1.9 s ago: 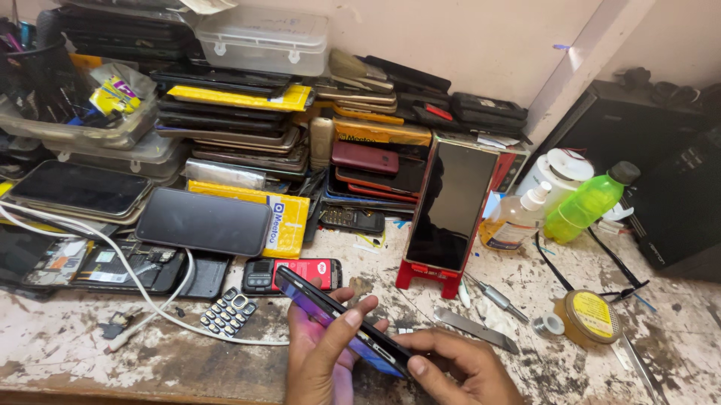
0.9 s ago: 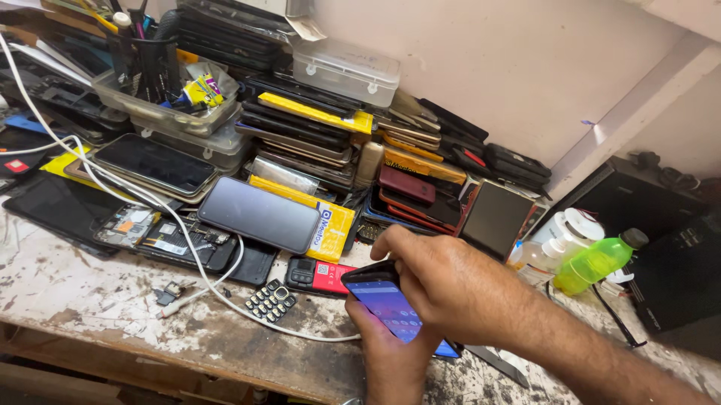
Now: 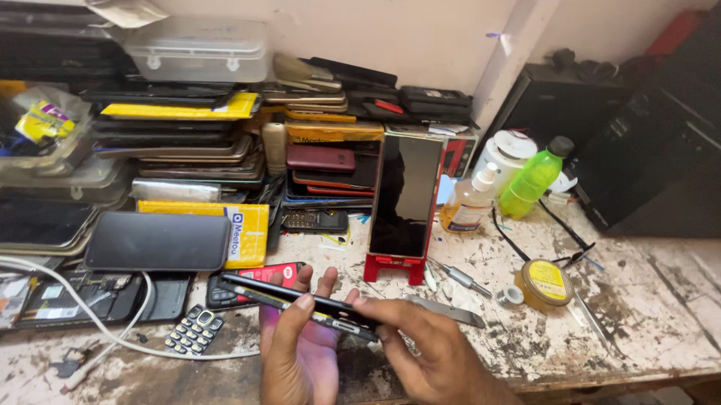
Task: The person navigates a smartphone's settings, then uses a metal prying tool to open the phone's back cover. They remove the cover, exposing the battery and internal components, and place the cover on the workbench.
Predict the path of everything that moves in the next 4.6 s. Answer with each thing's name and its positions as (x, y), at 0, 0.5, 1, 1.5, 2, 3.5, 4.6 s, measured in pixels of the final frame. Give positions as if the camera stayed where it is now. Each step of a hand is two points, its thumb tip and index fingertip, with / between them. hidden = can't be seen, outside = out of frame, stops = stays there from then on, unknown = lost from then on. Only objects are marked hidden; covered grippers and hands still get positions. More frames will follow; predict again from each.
smartphone with yellow battery: (302, 314) (300, 318) (285, 355) (277, 374) (276, 377) stops
dark phone back cover: (304, 298) (302, 303) (288, 335) (280, 344) (282, 345) stops
left hand: (305, 302)/(284, 272) (313, 314)/(284, 272) (296, 350)/(278, 293) (276, 363)/(273, 288) stops
right hand: (382, 336)/(358, 303) (384, 346)/(367, 316) (373, 368)/(358, 350) (367, 386)/(358, 372) (367, 395)/(360, 374) (369, 397)/(362, 379) (369, 401)/(363, 373)

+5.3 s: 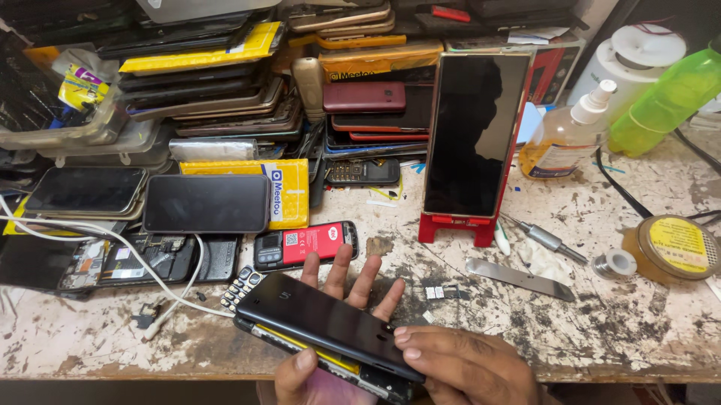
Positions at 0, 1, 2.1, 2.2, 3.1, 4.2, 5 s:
smartphone with yellow battery: (322, 356) (319, 338) (337, 338) (334, 337) (324, 354) (334, 269) (365, 315)
dark phone back cover: (328, 324) (326, 317) (340, 315) (338, 313) (341, 325) (349, 257) (396, 295)
left hand: (312, 350)/(314, 252) (297, 319)/(330, 265) (330, 326)/(335, 263) (331, 329)/(333, 261) (334, 355)/(336, 254) (345, 256)/(348, 220) (320, 252)/(405, 217)
right hand: (420, 372)/(415, 353) (418, 355)/(409, 331) (436, 333)/(422, 309) (437, 335)/(421, 315) (423, 329)/(414, 317) (349, 321)/(313, 289) (450, 351)/(463, 330)

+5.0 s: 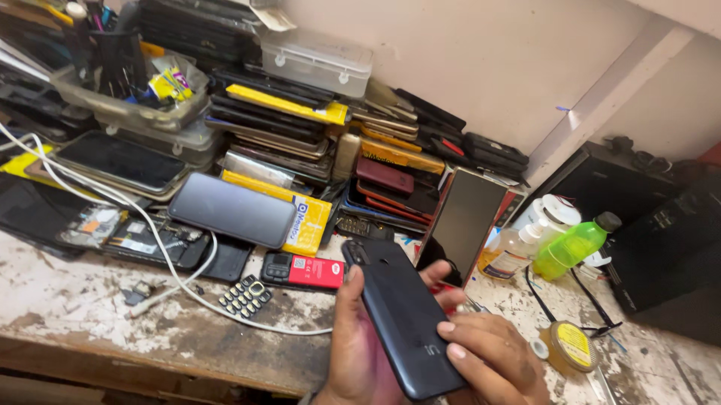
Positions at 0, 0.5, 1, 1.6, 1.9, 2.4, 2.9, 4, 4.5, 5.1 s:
smartphone with yellow battery: (377, 328) (386, 302) (378, 297) (330, 290) (331, 290) (333, 291) (336, 293) (333, 302) (320, 308) (323, 317)
dark phone back cover: (406, 317) (400, 296) (403, 306) (365, 318) (363, 315) (362, 322) (360, 296) (361, 284) (361, 296) (364, 314)
left hand: (350, 273)/(419, 264) (371, 270)/(391, 237) (387, 280)/(357, 250) (362, 285)/(313, 248) (367, 287)/(319, 243) (366, 288)/(319, 244) (366, 298)/(325, 245) (357, 307)/(333, 252) (340, 314)/(322, 263) (349, 335)/(320, 258)
right hand: (439, 367)/(459, 343) (440, 375)/(450, 344) (443, 358)/(438, 332) (380, 357)/(367, 327) (372, 359)/(365, 322) (370, 359)/(363, 327) (365, 361)/(359, 326) (367, 328)/(373, 301) (363, 324)/(370, 298) (369, 315)/(375, 276)

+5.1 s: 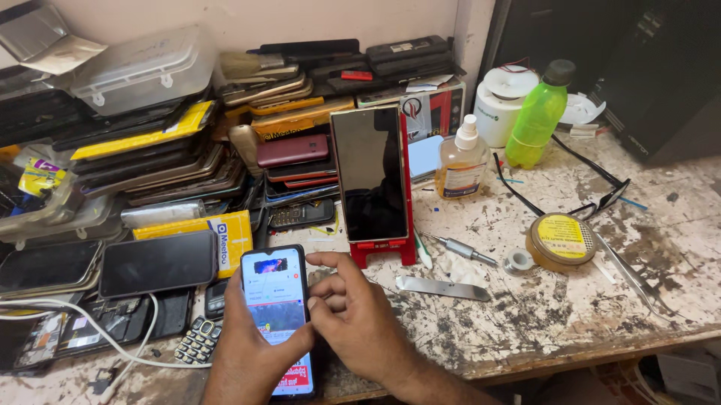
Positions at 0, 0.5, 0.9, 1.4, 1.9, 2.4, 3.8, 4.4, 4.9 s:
smartphone with yellow battery: (277, 320) (279, 321) (273, 321) (262, 330) (221, 333) (183, 374) (206, 355) stops
dark phone back cover: (308, 304) (309, 305) (309, 327) (300, 322) (307, 313) (298, 312) (321, 299) stops
left hand: (309, 326)/(255, 263) (309, 326)/(269, 261) (293, 322)/(278, 272) (269, 323)/(278, 275) (209, 323)/(237, 280) (121, 381)/(224, 293) (170, 336)/(222, 279) (172, 333)/(255, 276) (169, 338)/(223, 279)
right hand: (310, 304)/(307, 259) (316, 300)/(313, 249) (322, 295)/(312, 276) (336, 291)/(323, 271) (350, 285)/(342, 264) (358, 279)/(350, 259) (392, 277)/(387, 263) (417, 281)/(411, 271) (425, 284)/(416, 278)

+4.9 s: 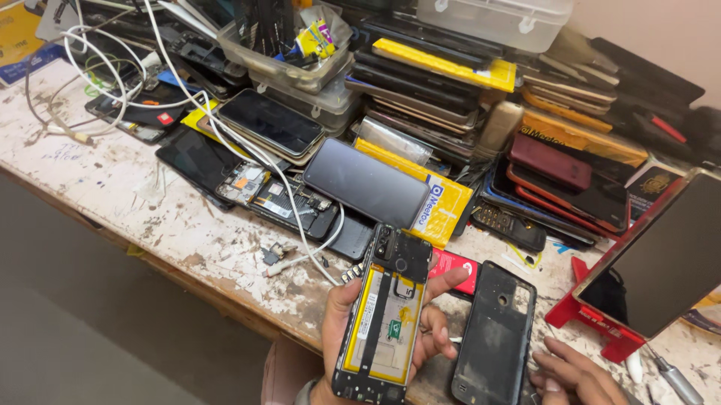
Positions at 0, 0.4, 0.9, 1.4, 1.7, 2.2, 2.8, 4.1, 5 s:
smartphone with yellow battery: (383, 315) (385, 317) (394, 321) (409, 330) (407, 337) (384, 339) (432, 369) (439, 371) (442, 374)
small silver screwdriver: (678, 381) (678, 381) (678, 381) (678, 381) (678, 381) (678, 381) (664, 380) (545, 394) (531, 389)
left hand: (354, 274)/(435, 257) (354, 282)/(436, 262) (357, 290)/(448, 273) (376, 289)/(471, 298) (377, 288)/(453, 295) (355, 288)/(432, 299) (404, 294)/(492, 324) (416, 298)/(482, 291) (420, 302)/(483, 297)
right hand: (555, 373)/(545, 359) (548, 374)/(543, 361) (541, 374)/(536, 361) (545, 375)/(531, 361) (528, 395)/(530, 378) outside (669, 391)/(683, 390) outside/(563, 398) outside/(550, 397)

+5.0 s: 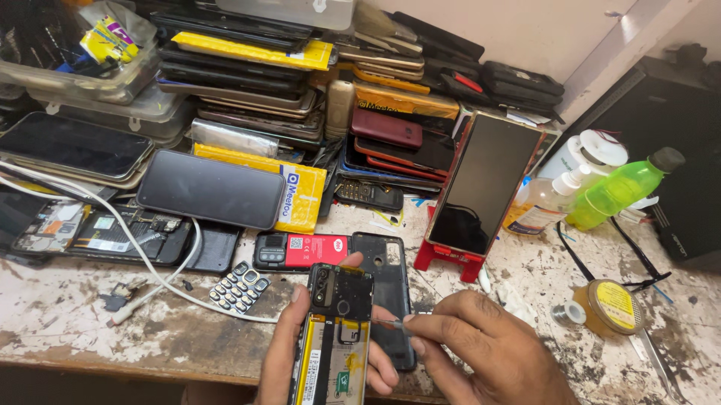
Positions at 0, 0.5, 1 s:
right hand: (417, 347)/(414, 325) (414, 362)/(418, 330) (420, 350)/(424, 330)

